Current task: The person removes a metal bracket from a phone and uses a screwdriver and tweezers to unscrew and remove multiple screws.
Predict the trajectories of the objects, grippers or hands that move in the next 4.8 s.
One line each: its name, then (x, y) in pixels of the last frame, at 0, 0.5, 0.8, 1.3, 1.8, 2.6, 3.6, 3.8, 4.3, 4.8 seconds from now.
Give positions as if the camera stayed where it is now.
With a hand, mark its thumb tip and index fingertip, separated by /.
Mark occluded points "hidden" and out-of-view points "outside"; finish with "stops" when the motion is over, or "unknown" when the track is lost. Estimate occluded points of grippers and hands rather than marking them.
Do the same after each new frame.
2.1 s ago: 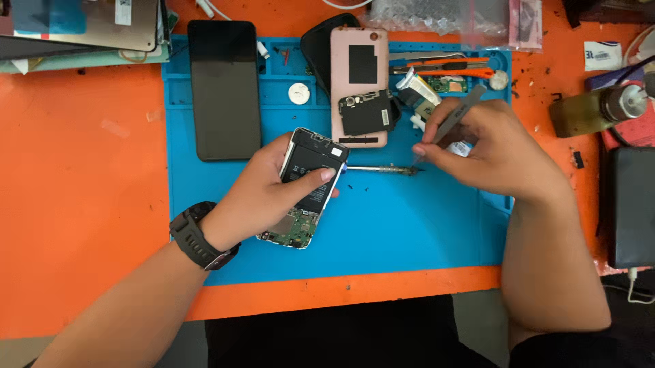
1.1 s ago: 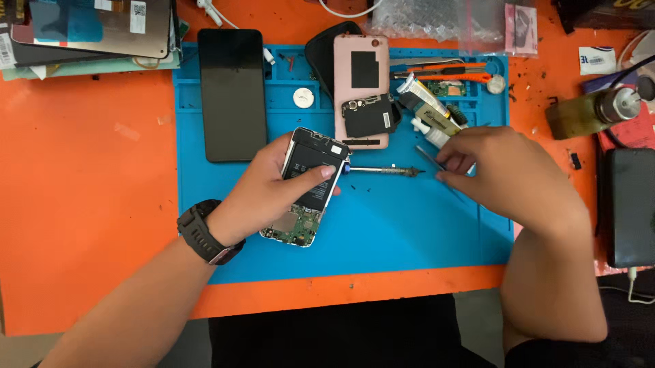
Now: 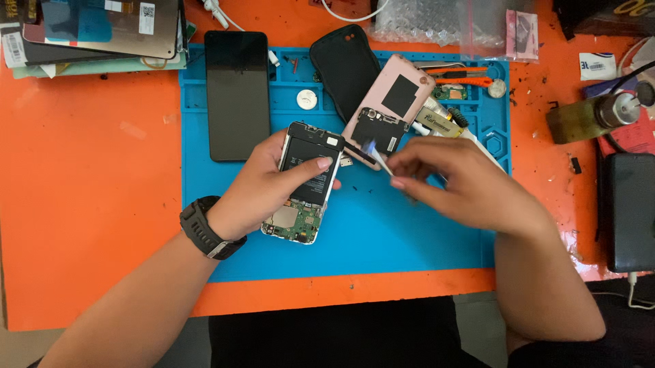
opened phone with exposed battery and circuit board: (303, 183) (300, 183) (303, 185) (326, 214) (321, 216) (320, 218) (325, 222) (321, 224) stops
silver screwdriver with blue cap: (385, 166) (349, 158) (385, 135) (383, 158) (363, 182) (362, 185) (372, 170) (367, 166) (366, 175) (363, 166)
left hand: (326, 163)/(328, 146) (324, 158)/(327, 148) (328, 166)/(327, 149) (354, 204)/(359, 168) (352, 200)/(356, 181) (354, 203)/(358, 186) (359, 208)/(361, 177) (357, 210)/(361, 175) (360, 212)/(348, 166) (352, 213)/(357, 186)
right hand: (393, 185)/(387, 177) (348, 169)/(348, 151) (376, 150)/(434, 73) (370, 172)/(417, 145) (358, 190)/(379, 177) (347, 200)/(372, 183) (365, 177)/(383, 157) (362, 172)/(384, 148) (359, 185)/(381, 167) (349, 178)/(377, 138)

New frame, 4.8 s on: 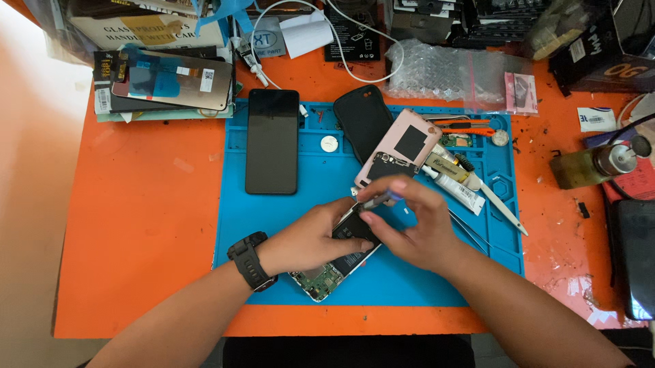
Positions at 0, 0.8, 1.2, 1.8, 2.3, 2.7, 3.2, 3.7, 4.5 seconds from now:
silver screwdriver with blue cap: (379, 200) (401, 175) (394, 176) (406, 174) (392, 193) (385, 207) (391, 213) (398, 210) (392, 214)
black motherboard cover plate: (390, 169) (390, 169) (390, 169) (391, 175) (391, 182) stops
left hand: (368, 243)/(373, 219) (368, 217)/(369, 214) (367, 217)/(364, 213) (369, 235)/(367, 202) (369, 238)/(371, 210) (373, 239)/(374, 209) (372, 249)/(378, 218) stops
right hand: (366, 211)/(391, 177) (386, 190)/(424, 134) (380, 193)/(413, 137) (387, 186)/(436, 140) (378, 200)/(412, 170) (371, 212)/(395, 199) (378, 214)/(395, 207) (388, 212)/(408, 201) (382, 217)/(400, 206)

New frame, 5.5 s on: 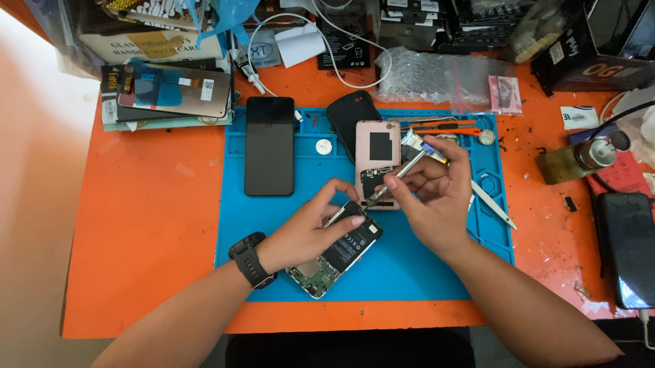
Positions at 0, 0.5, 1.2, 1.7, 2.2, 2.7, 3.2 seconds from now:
opened phone with exposed battery and circuit board: (334, 249) (334, 250) (336, 251) (297, 186) (298, 178) (360, 186) (370, 211)
silver screwdriver with blue cap: (397, 177) (396, 175) (379, 188) (370, 182) (350, 231) (368, 220) hidden
left hand: (354, 220)/(356, 203) (357, 215)/(361, 212) (365, 236)/(359, 215) (297, 162)/(286, 136) (282, 160)/(273, 127) (335, 201)/(328, 172) (363, 226)/(374, 197)
right hand: (395, 181)/(431, 138) (389, 181)/(423, 136) (372, 198)/(389, 146) (374, 198)/(376, 175) (339, 240)/(350, 225) (410, 173)/(417, 150) (405, 189)/(421, 163)

